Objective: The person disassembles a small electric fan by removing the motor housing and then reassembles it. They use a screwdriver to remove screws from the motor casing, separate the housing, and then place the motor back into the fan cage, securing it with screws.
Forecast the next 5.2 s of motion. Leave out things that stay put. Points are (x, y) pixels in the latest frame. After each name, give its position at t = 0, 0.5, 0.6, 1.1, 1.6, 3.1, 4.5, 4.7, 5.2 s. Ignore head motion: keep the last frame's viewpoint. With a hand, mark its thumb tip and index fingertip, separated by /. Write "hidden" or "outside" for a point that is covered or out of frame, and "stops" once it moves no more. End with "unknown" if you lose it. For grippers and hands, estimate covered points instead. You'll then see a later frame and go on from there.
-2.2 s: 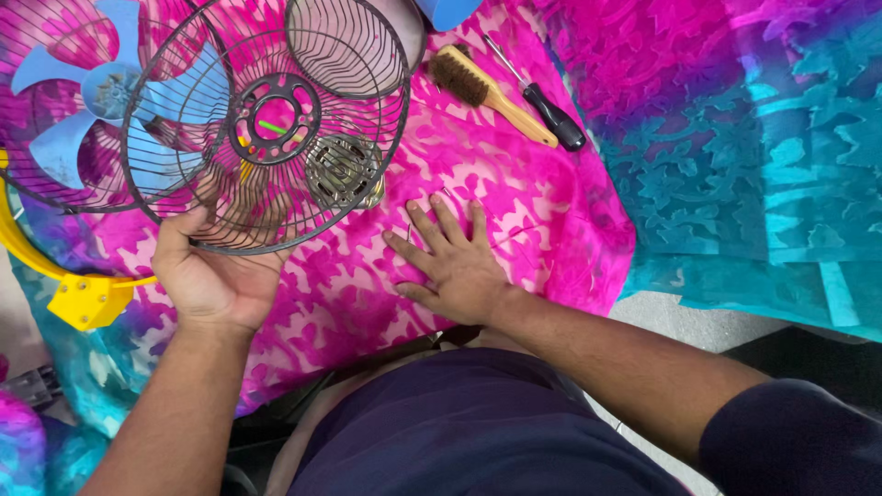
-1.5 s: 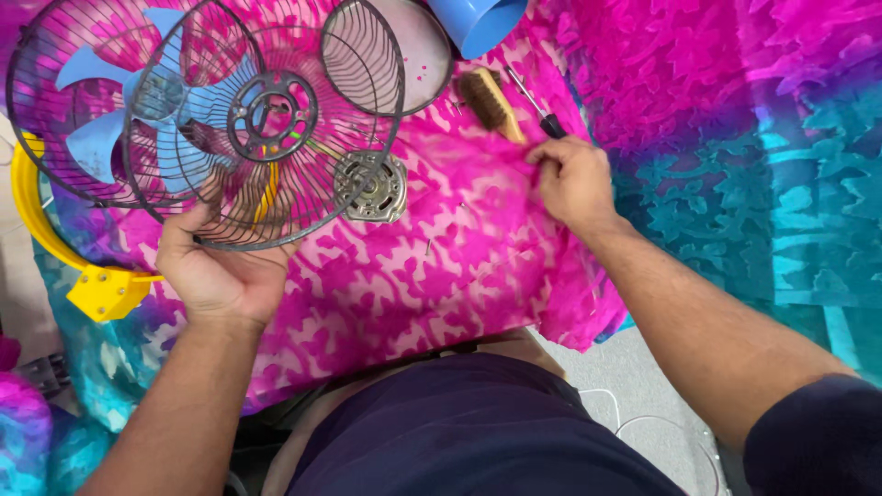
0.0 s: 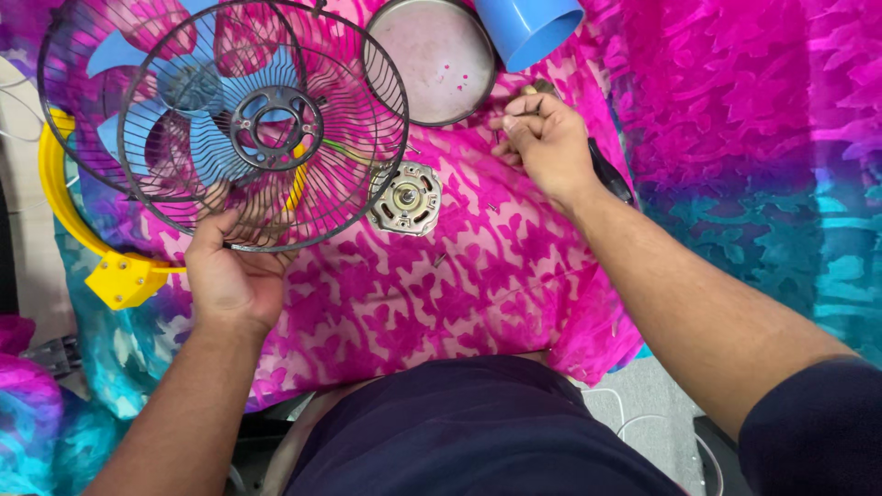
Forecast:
black wire rear fan guard with hub ring: (276, 127) (304, 95) (325, 93) (421, 166) (419, 207) (427, 198) stops
small silver screw: (507, 123) (544, 79) (545, 92) hidden hidden hidden hidden hidden hidden
left hand: (231, 208)/(245, 194) (254, 197)/(255, 154) (265, 196)/(268, 152) (334, 245)/(327, 192) (354, 279)/(348, 227) (318, 193)/(318, 147) (325, 197)/(323, 141) stops
right hand: (508, 121)/(508, 114) (538, 93)/(544, 73) (540, 98)/(544, 86) (528, 192)/(528, 190) (513, 231)/(512, 223) (506, 242)/(505, 234) (499, 258)/(494, 253) stops

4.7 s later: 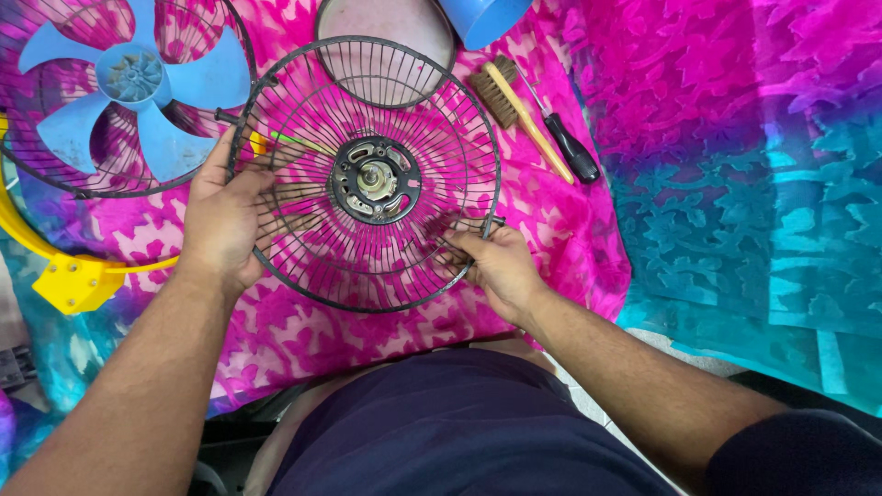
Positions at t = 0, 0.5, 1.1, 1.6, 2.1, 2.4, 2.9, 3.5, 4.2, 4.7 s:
black wire rear fan guard with hub ring: (375, 179) (378, 181) (377, 180) (374, 177) (370, 176) (366, 179) (364, 178) (359, 176) stops
small silver screw: hidden hidden hidden hidden (412, 148) (375, 144) (370, 145) (364, 147) (382, 137) (378, 145)
left hand: (269, 173)/(265, 121) (267, 175)/(262, 121) (266, 173)/(261, 118) (261, 172)/(249, 115) (254, 176)/(241, 118) (255, 177)/(237, 118) (249, 177)/(237, 122) (244, 163)/(235, 113) (251, 207)/(231, 153) (237, 190)/(230, 144)
right hand: (453, 235)/(448, 230) (453, 238)/(451, 232) (454, 240)/(452, 234) (538, 183)/(513, 215) (422, 152)/(411, 144) (384, 148)/(374, 135) (379, 148)/(377, 140) (372, 149)/(370, 143) (387, 138)/(380, 126) (386, 145)/(379, 135)

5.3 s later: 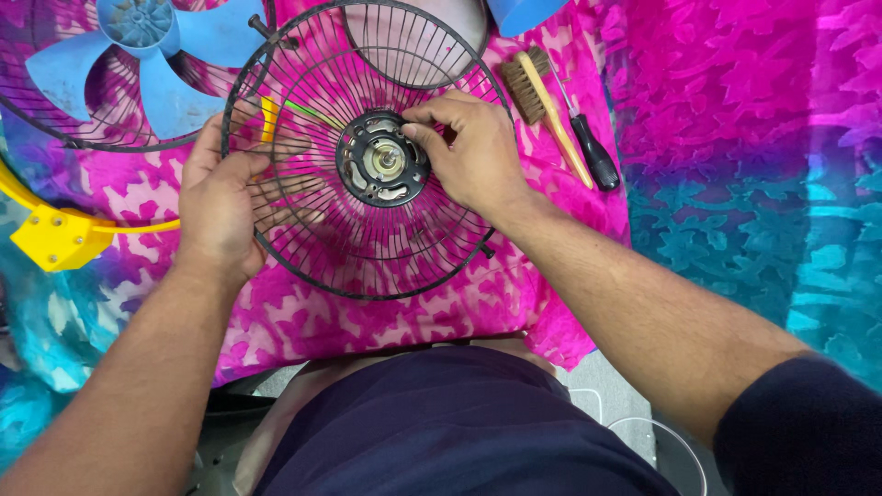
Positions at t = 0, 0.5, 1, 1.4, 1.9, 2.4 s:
right hand: (410, 129)/(410, 115) (406, 130)/(410, 120) (395, 136)/(406, 132) (389, 142)/(413, 124) (403, 135)/(407, 127) (396, 135)/(417, 131)

